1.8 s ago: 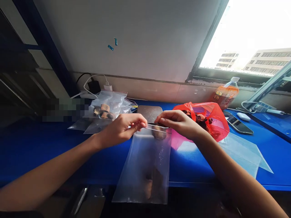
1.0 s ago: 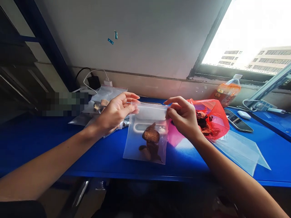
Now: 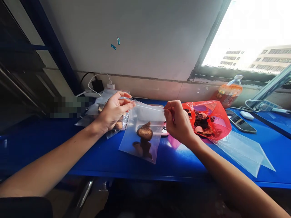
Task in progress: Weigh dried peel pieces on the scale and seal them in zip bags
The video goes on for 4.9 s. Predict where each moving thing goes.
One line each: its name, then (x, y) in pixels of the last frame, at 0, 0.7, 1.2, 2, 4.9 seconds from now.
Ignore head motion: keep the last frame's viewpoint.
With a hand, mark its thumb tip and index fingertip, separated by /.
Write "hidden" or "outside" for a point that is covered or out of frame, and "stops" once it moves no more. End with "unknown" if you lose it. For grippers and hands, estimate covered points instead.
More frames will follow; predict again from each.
clear zip bag with peel pieces: (143, 131) (150, 165) (146, 158) (138, 135) (112, 96)
left hand: (136, 104)/(130, 98) (149, 124)/(147, 122) (146, 119)/(142, 124) (132, 107)/(122, 110) (158, 155)/(163, 161)
right hand: (168, 112)/(166, 111) (154, 129)/(149, 116) (152, 126)/(153, 115) (157, 117)/(161, 109) (186, 104)/(187, 105)

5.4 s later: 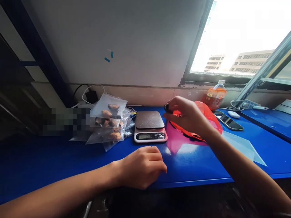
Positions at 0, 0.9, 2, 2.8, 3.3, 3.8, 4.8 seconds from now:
dark curled peel piece: (168, 108) (151, 136) (150, 134) (147, 118) stops
left hand: (161, 171)/(166, 178) (153, 134)/(156, 133) (151, 137)/(155, 135) (146, 114)/(148, 116) (164, 151)/(174, 152) (165, 166)/(175, 173) (166, 169)/(169, 173)
right hand: (165, 116)/(171, 113) (148, 140)/(151, 140) (152, 141)/(155, 143) (193, 102)/(192, 104) unknown

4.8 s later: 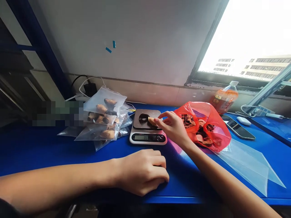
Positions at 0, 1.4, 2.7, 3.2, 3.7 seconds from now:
left hand: (161, 180)/(165, 185) (162, 179)/(167, 183) stops
right hand: (156, 119)/(159, 121) (156, 123)/(153, 116) (178, 115)/(179, 121) (188, 117)/(186, 116) unknown

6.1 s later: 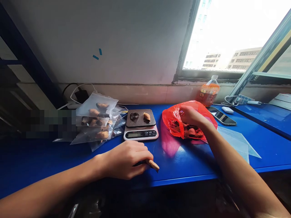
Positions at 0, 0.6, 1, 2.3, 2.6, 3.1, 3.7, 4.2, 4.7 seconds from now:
large flat peel piece: (153, 164) (153, 165) (153, 166) (157, 179) (157, 181) (157, 178) (156, 177) stops
left hand: (148, 164)/(153, 166) (150, 165)/(152, 166) (149, 166)/(152, 166) (152, 180)/(146, 177) (152, 181)/(145, 178) (150, 175)/(146, 176) (148, 175)/(146, 176) (150, 174)/(147, 175) (151, 175)/(147, 176)
right hand: (180, 112)/(182, 114) (185, 110)/(189, 112) (186, 108)/(189, 112) (142, 116)/(142, 117) (142, 110)/(142, 101) (151, 114)/(153, 114) (160, 116)/(152, 108) (161, 114)/(155, 116) (148, 119)/(144, 118)

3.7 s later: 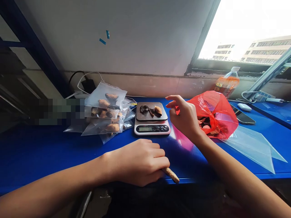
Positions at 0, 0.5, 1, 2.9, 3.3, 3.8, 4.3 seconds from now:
large flat peel piece: (171, 174) (171, 174) (170, 174) (140, 108) (143, 110) (138, 109) (141, 110)
small peel fragment: hidden hidden hidden hidden (222, 94) (153, 107) (150, 112)
left hand: (163, 171)/(160, 171) (166, 171)/(161, 171) (167, 172)/(161, 172) (144, 111)/(142, 113) (144, 113)/(145, 113) (138, 112)/(138, 113) (141, 115)/(141, 114)
right hand: (174, 110)/(166, 100) (177, 107)/(170, 110) (160, 113)/(155, 111) (191, 110)/(195, 116) (215, 100)/(217, 102) (151, 108)/(154, 113) (180, 102)/(183, 109)

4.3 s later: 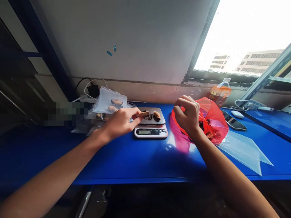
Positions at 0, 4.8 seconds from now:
left hand: (142, 119)/(142, 118) (180, 129)/(184, 122)

